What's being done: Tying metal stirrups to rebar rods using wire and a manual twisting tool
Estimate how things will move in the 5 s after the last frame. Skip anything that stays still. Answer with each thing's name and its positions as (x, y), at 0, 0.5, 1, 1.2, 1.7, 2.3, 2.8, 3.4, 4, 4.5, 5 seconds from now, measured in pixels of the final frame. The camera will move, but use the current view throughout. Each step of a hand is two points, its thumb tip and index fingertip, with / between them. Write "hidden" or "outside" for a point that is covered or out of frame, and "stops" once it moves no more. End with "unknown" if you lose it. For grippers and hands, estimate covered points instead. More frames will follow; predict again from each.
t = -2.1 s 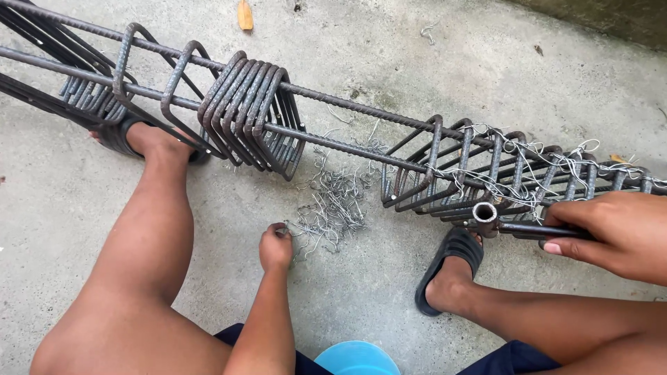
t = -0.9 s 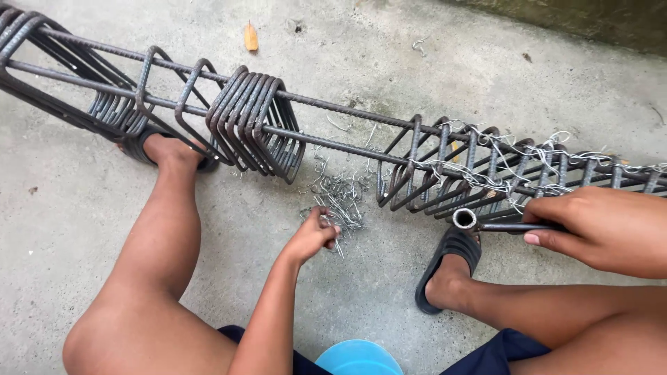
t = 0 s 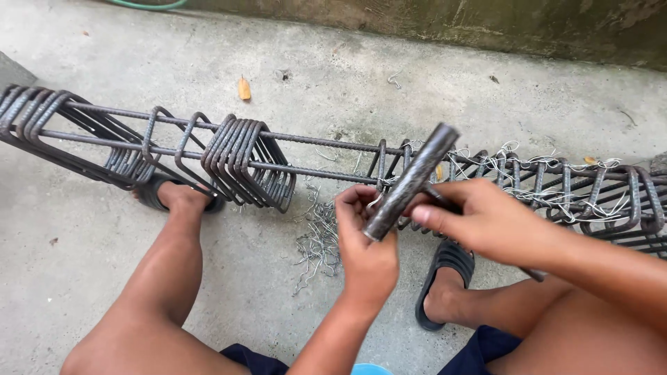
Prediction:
T-handled metal wire twisting tool: (425, 190) (419, 178) (434, 189) (444, 185) (437, 182) (460, 235) (441, 241) (433, 243) (476, 311) (488, 322) (452, 331)
short bent tie wire: (373, 203) (403, 191) (387, 204) (381, 209) (371, 217) (298, 237) hidden hidden hidden hidden hidden
thin kinked tie wire: hidden hidden hidden hidden hidden hidden (318, 241) (348, 257) (432, 304) (450, 316) (454, 318)
left hand: (390, 217)/(375, 191) (396, 217)/(393, 187) (407, 208)/(424, 205) (412, 229)/(418, 215) (369, 228)/(377, 227) (301, 239)/(303, 245) (317, 242)/(322, 250) (398, 256)/(412, 259) (433, 315)/(453, 318) (446, 322)/(453, 334) (455, 330)/(459, 329)
right hand: (422, 219)/(415, 221) (428, 206)/(416, 194) (430, 212)/(423, 218) (443, 211)/(455, 239) (450, 204)/(466, 221) (486, 243)/(489, 244) (471, 249)/(482, 247) (446, 259)/(414, 241) (445, 314)/(420, 284) (455, 317)/(448, 293) (452, 302)/(447, 292)

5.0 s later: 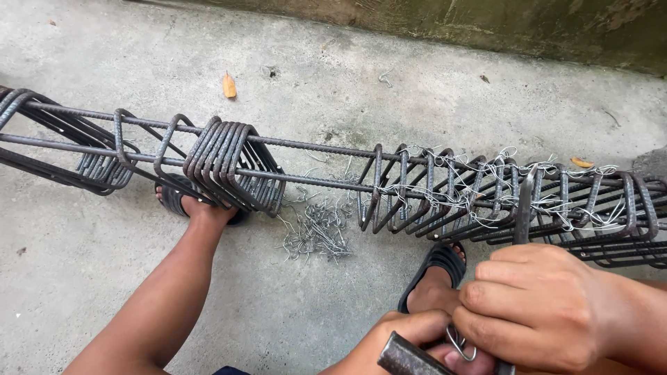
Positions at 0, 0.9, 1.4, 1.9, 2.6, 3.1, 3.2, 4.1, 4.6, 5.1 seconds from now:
T-handled metal wire twisting tool: (459, 363) (457, 307) (433, 201) (433, 229) (362, 261) (353, 261) (354, 263) (354, 270) stops
thin kinked tie wire: (459, 344) (434, 272) (424, 243) (363, 254) (348, 275) stops
left hand: (460, 355)/(462, 352) (434, 345)/(446, 296) (414, 264)/(416, 236) (361, 252)/(370, 255) (345, 275)/(344, 289) (344, 275)/(345, 287) (344, 276)/(346, 289) stops
right hand: (458, 329)/(452, 319) (452, 318)/(459, 303) (429, 227)/(442, 240) (468, 245)/(464, 236) (389, 277)/(400, 279) (367, 277)/(375, 289) (368, 279)/(375, 292) (370, 284)/(379, 295) (368, 281)/(377, 292) (367, 280)/(376, 290)

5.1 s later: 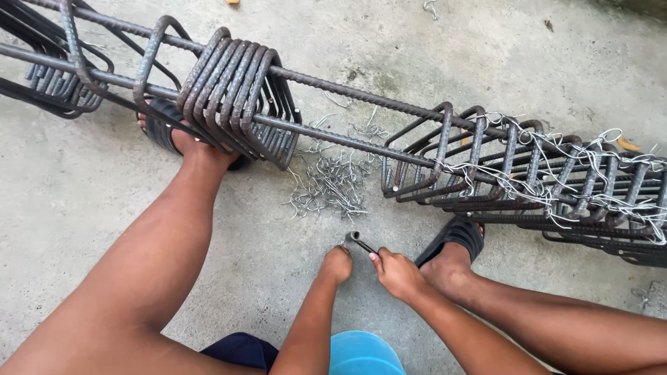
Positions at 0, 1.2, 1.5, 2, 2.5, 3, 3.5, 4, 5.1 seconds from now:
T-handled metal wire twisting tool: (364, 245) (358, 247) (361, 247) (357, 259) outside stops
thin kinked tie wire: (345, 244) (341, 247) (341, 253) (327, 230) (315, 220) (327, 207) (372, 240) (401, 276) (375, 232)
left hand: (345, 247)/(344, 259) (343, 253)/(340, 261) (342, 257)/(337, 266) (324, 229)/(333, 234) (314, 213)/(326, 203) (330, 214)/(340, 202) (356, 237)/(371, 220) (348, 243)/(368, 241) (361, 241)/(364, 229)
right hand: (375, 255)/(382, 265) (370, 259)/(377, 268) (371, 256)/(377, 267) (367, 261)/(369, 258) (324, 235)/(323, 225) (339, 225)/(334, 217) (383, 257)/(380, 252) (420, 296)/(426, 297) (416, 239)/(412, 227)

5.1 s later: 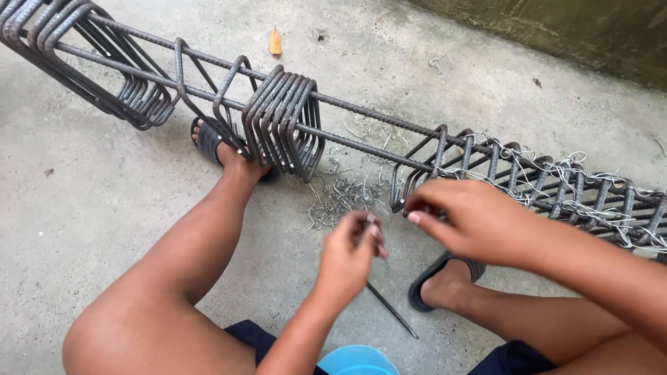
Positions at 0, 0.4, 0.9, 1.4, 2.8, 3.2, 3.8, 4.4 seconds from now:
thin kinked tie wire: (384, 221) (404, 250) (375, 226) (368, 248) (418, 262) (420, 304) (414, 263) (443, 291)
left hand: (372, 229)/(375, 221) (403, 258)/(398, 251) (380, 248)/(384, 239) (366, 255)/(357, 251) (405, 250)/(403, 279) unknown
right hand: (417, 223)/(413, 216) (411, 237)/(424, 256) (377, 222)/(392, 244) (380, 239)/(388, 260) (420, 273)/(443, 280) (431, 311)/(443, 309) (423, 267)/(449, 273) (444, 264)/(491, 266)

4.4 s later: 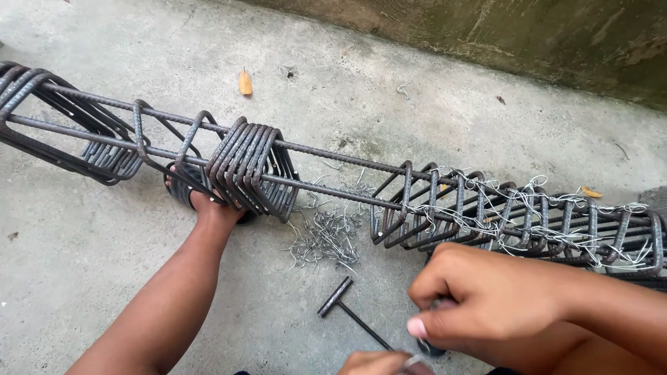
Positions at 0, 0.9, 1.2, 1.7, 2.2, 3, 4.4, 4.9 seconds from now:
thin kinked tie wire: (419, 352) (368, 328) (366, 325) (416, 349) (395, 305) (388, 285) (397, 282) (378, 279)
left hand: (414, 363)/(425, 368) (396, 326)/(407, 323) (382, 325)/(392, 315) (410, 358)/outside (378, 300)/(378, 330) (359, 289)/(361, 332) (394, 258)/(414, 260) (349, 218)/(369, 266)
right hand: (415, 327)/(462, 326) (373, 338)/(398, 337) (363, 324)/(396, 333) (417, 331)/(450, 338) (402, 319)/(404, 313) (396, 302)/(385, 279) (411, 314)/(428, 322) (385, 302)/(400, 296)

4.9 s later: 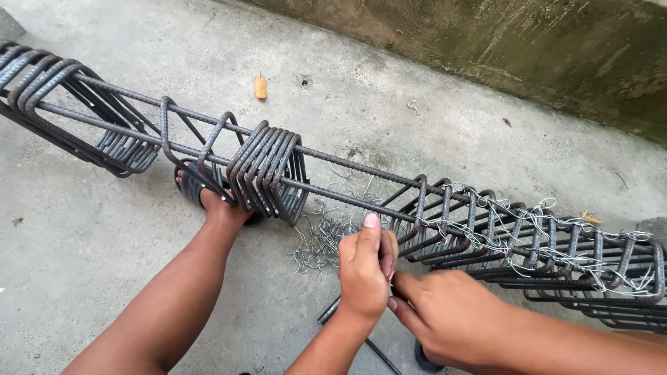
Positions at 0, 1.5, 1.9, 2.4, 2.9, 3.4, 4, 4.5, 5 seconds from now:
thin kinked tie wire: (391, 283) (405, 272) (394, 291) (461, 359) (469, 326) (506, 369) (440, 266) (436, 294) (449, 257)
left hand: (367, 221)/(384, 270) (389, 266)/(396, 270) (377, 310)/(383, 323) unknown
right hand: (395, 307)/(410, 303) (421, 275)/(441, 278) (432, 327)/(443, 316) (497, 340)/(537, 331) (487, 314)/(531, 314) (495, 332)/(517, 324) (464, 233)/(495, 248) (447, 287)/(464, 289) (459, 226)/(466, 244)

